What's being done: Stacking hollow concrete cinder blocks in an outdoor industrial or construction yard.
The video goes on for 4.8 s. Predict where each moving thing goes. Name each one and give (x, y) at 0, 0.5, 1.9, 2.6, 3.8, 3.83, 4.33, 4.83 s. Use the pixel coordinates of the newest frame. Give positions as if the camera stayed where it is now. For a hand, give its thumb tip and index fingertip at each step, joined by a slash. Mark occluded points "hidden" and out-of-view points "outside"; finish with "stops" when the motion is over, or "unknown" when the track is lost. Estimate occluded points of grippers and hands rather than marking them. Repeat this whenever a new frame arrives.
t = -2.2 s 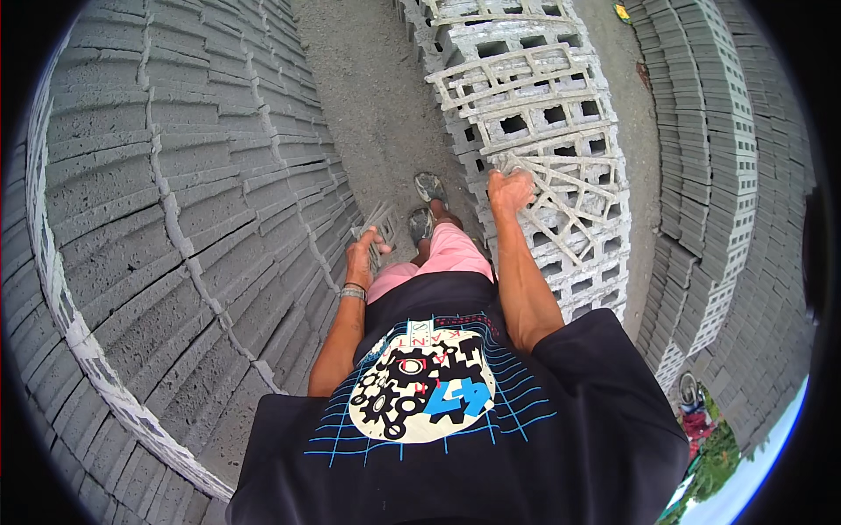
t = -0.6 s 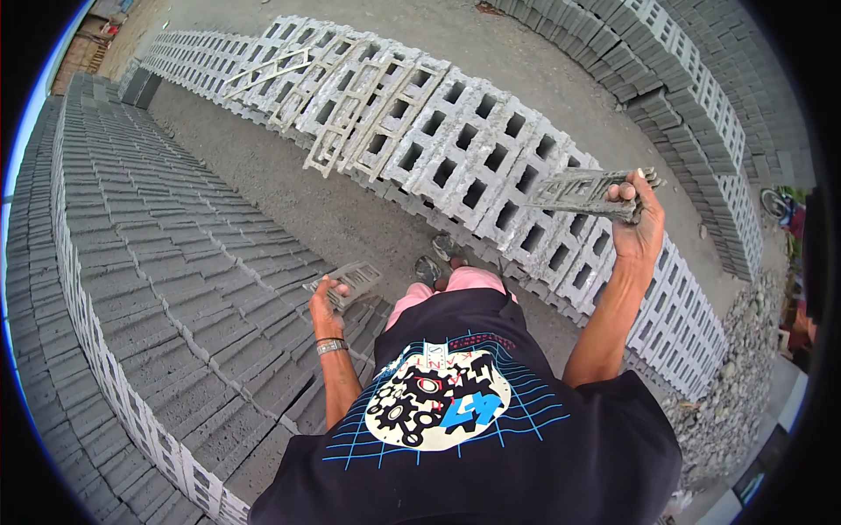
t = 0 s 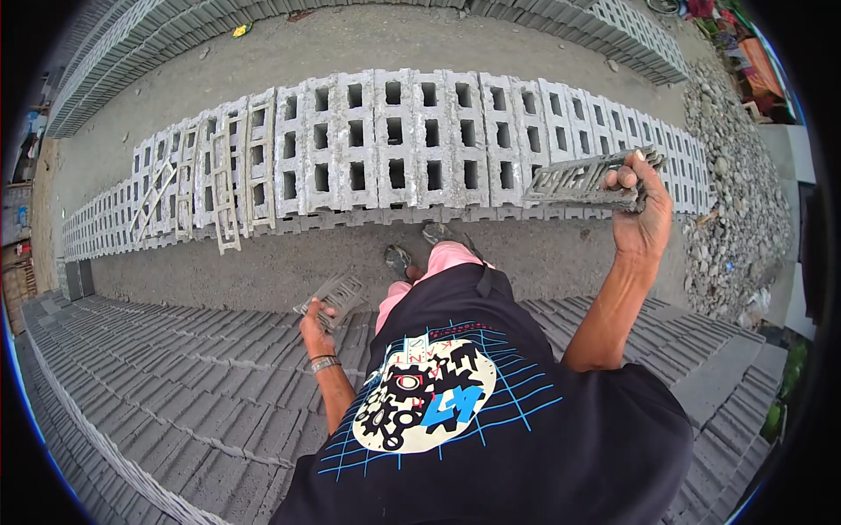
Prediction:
bunch of gray ladder-shaped mold frames: (334, 298) (334, 310) (262, 222) (484, 92) (352, 209) (330, 223) (600, 110) (671, 155)
bunch of gray ladder-shaped mold frames: (587, 182) (649, 186) (712, 211) (666, 151) (684, 187) (690, 188) (665, 125) (654, 146)
left hand: (313, 296)/(320, 301) (266, 326)/(270, 329) (172, 182)/(180, 184) (435, 54)/(428, 59) (244, 189)/(253, 192) (225, 208)/(234, 211) (539, 87)/(534, 93) (583, 164)/(569, 177)
right hand: (638, 154)/(630, 153) (696, 190)/(691, 188) (724, 191)/(721, 190) (637, 143)/(632, 145) (696, 181)/(691, 183) (703, 183)/(698, 185) (568, 179)/(568, 167) (572, 166)/(570, 167)

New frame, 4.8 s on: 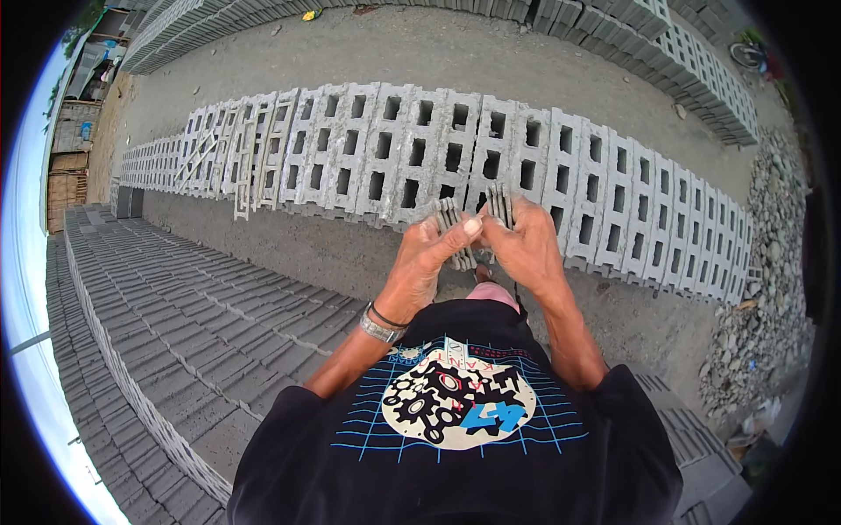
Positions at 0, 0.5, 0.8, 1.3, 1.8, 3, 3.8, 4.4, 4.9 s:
bunch of gray ladder-shaped mold frames: (453, 230) (472, 251) (465, 265) (463, 273) (466, 262) (429, 181) (395, 158) stops
bunch of gray ladder-shaped mold frames: (498, 210) (497, 231) (493, 264) (486, 275) (466, 262) (429, 181) (395, 158) stops
gray ladder-shaped mold frame: (246, 160) (246, 160) (246, 160) (246, 160) (246, 160) (246, 160) (235, 176) (162, 204) (139, 254)
gray ladder-shaped mold frame: (275, 151) (275, 151) (275, 151) (275, 151) (275, 151) (275, 151) (285, 152) (257, 136) (185, 222)
left hand: (473, 216)/(474, 227) (475, 233)/(473, 229) (462, 243)/(461, 234) (484, 271)/(480, 252) (557, 306)/(529, 259) (433, 238)/(436, 247) (248, 205)/(266, 205) (167, 200)/(180, 195) (172, 248)/(183, 257)
right hand: (485, 215)/(494, 215) (459, 275)/(472, 235) (502, 221)/(493, 220) (464, 250)/(461, 252) (469, 239)/(460, 243) (455, 156)/(457, 144) (283, 204)/(283, 190) (242, 164)/(248, 160) (168, 232)/(180, 230)

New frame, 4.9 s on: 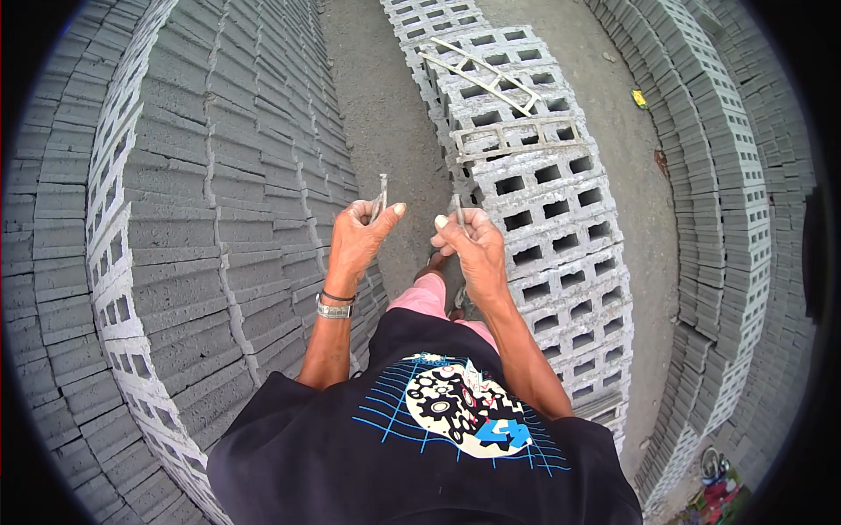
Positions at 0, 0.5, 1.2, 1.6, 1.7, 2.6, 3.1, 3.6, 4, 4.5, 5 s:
gray ladder-shaped mold frame: (381, 197) (365, 165) (365, 152) (373, 153) (379, 147) (560, 376) (415, 284) (616, 343) (386, 208) (612, 341) (410, 233)
gray ladder-shaped mold frame: (459, 214) (395, 179) (374, 168) (380, 171) (388, 166) (510, 314) (382, 248) (583, 290) (356, 175) (586, 295) (381, 196)
gray ladder-shaped mold frame: (518, 138) (518, 138) (516, 138) (525, 139) (535, 136) (576, 363) (649, 469) (596, 358) (659, 446) (563, 350) (666, 465)
left hand: (400, 203)/(388, 217) (361, 174)/(396, 189) (369, 179)/(375, 179) (379, 178)/(388, 181) (384, 175)/(394, 178) (461, 264)/(472, 263) (329, 168)/(339, 174) (616, 270)/(607, 274) (332, 115)/(333, 121) (616, 296)/(604, 296) (372, 134)/(369, 144)
right hand: (443, 214)/(447, 219) (384, 202)/(392, 199) (454, 144)/(471, 146) (483, 150)/(494, 153) (496, 145)/(506, 153) (586, 363)/(583, 336) (668, 483)/(667, 477) (557, 380)/(563, 380) (676, 463)/(665, 465) (514, 369)/(521, 376) (681, 451)/(667, 452)

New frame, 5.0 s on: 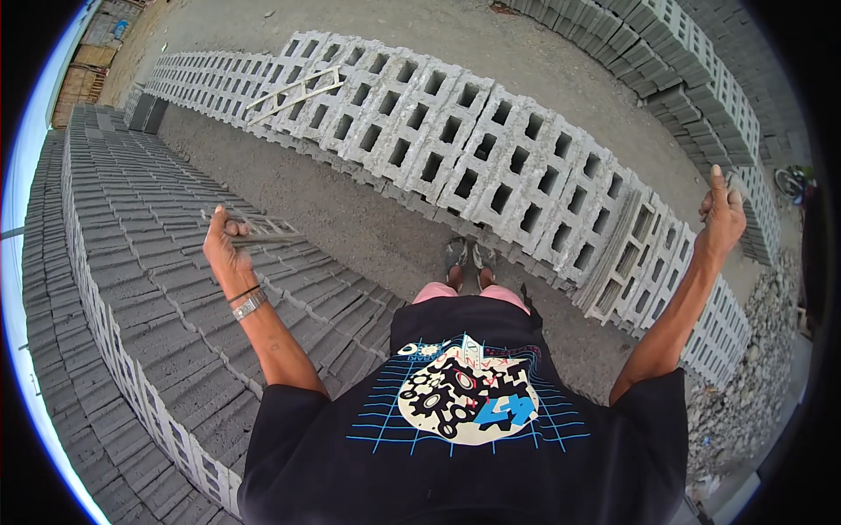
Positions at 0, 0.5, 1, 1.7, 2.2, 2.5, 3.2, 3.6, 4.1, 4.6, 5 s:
gray ladder-shaped mold frame: (256, 230) (326, 190) (326, 185) (435, 256) (523, 275) (539, 296) (610, 261) (615, 256) (613, 255) (615, 255) (604, 254)
gray ladder-shaped mold frame: (256, 230) (326, 190) (326, 185) (438, 256) (525, 275) (540, 297) (610, 261) (615, 256) (613, 255) (615, 255) (604, 254)
gray ladder-shaped mold frame: (727, 197) (526, 203) (646, 188) (475, 247) (538, 276) (546, 297) (610, 261) (615, 256) (613, 255) (615, 255) (604, 254)
left hand: (221, 203)/(226, 210) (331, 151)/(333, 156) (334, 160)/(333, 169) (433, 222)/(447, 231) (513, 234)/(530, 248) (617, 299)/(612, 296) (588, 308)/(582, 302) (590, 314)/(582, 323) (566, 314)/(563, 322) (587, 321)/(582, 326) (597, 304)/(581, 305)
right hand: (716, 165)/(707, 182) (586, 195)/(582, 225) (585, 163)/(589, 181) (457, 242)/(471, 245) (598, 242)/(584, 246) (528, 267)/(517, 274) (629, 237)/(633, 234) (635, 239)/(635, 233) (639, 226)/(638, 213) (644, 213)/(652, 191) (629, 205)/(624, 192)

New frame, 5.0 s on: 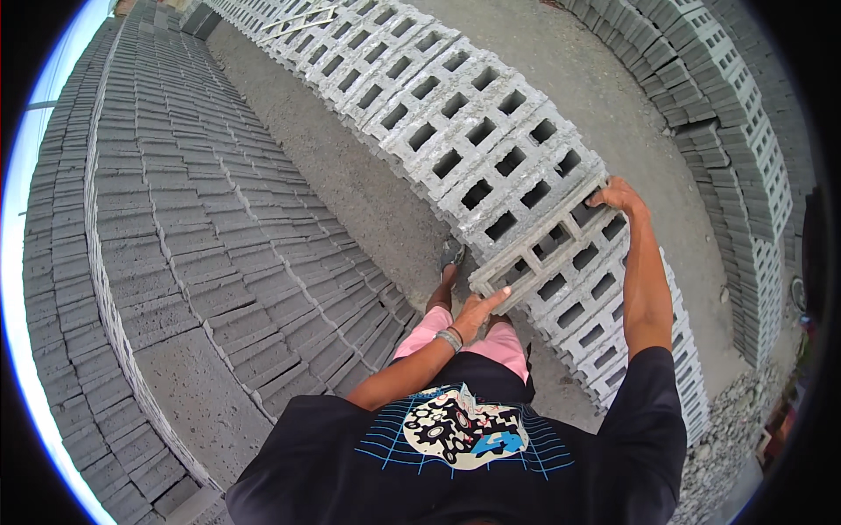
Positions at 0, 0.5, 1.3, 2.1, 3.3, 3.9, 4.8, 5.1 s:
bunch of gray ladder-shaped mold frames: (541, 243) (535, 244) (562, 374) (603, 499) (657, 505) (730, 447) (768, 332) (766, 324)
bunch of gray ladder-shaped mold frames: (541, 243) (535, 244) (562, 374) (603, 499) (657, 505) (730, 447) (768, 332) (766, 324)
gray ladder-shaped mold frame: (541, 243) (533, 243) (561, 372) (602, 497) (656, 504) (729, 446) (768, 332) (766, 324)
gray ladder-shaped mold frame: (541, 243) (533, 243) (561, 372) (602, 497) (656, 504) (729, 446) (768, 332) (766, 324)
gray ladder-shaped mold frame: (541, 243) (533, 243) (561, 372) (602, 497) (656, 504) (729, 446) (768, 332) (766, 324)
left hand: (507, 291)/(497, 291) (465, 281)/(465, 276) (505, 313)/(504, 307) (634, 466)/(635, 460) (669, 483)/(668, 477) (727, 437)/(724, 431) (751, 351)/(745, 349) (753, 340)/(747, 339)
right hand: (592, 200)/(595, 188) (588, 209)/(584, 200) (580, 403)/(578, 397) (560, 508)/(561, 503) (633, 518)/(633, 515) (722, 451)/(721, 452) (775, 315)/(774, 310) (774, 302)/(775, 297)

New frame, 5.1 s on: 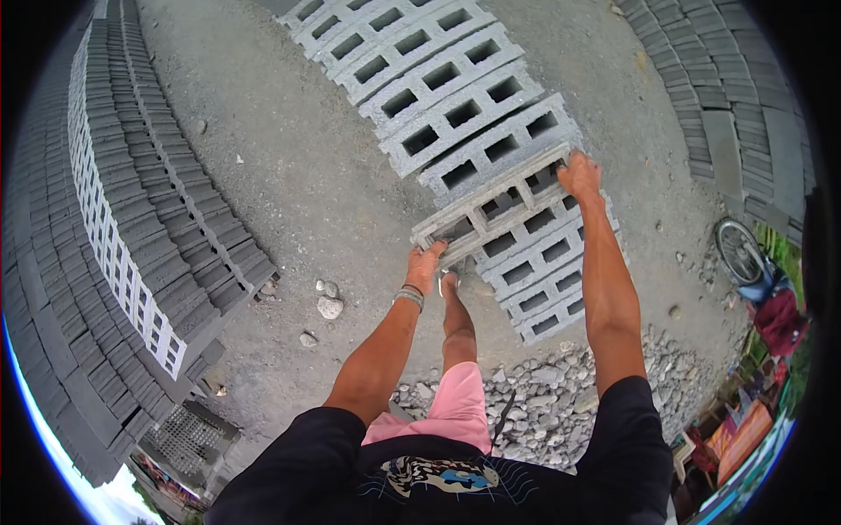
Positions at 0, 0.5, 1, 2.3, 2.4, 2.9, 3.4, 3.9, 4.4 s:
left hand: (448, 240)/(443, 237) (356, 320)/(360, 313) (316, 430)/(324, 429) (234, 417)/(240, 413) (238, 418)/(245, 415) (203, 398)/(207, 397) (175, 363)/(180, 363) (147, 328)/(153, 330) (113, 266)/(118, 267)
right hand: (567, 168)/(574, 157) (519, 259)/(523, 255) (316, 381)/(318, 371) (237, 367)/(243, 365) (233, 364)/(239, 361) (226, 372)/(229, 368) (180, 350)/(185, 346) (129, 313)/(134, 308) (92, 267)/(98, 261)

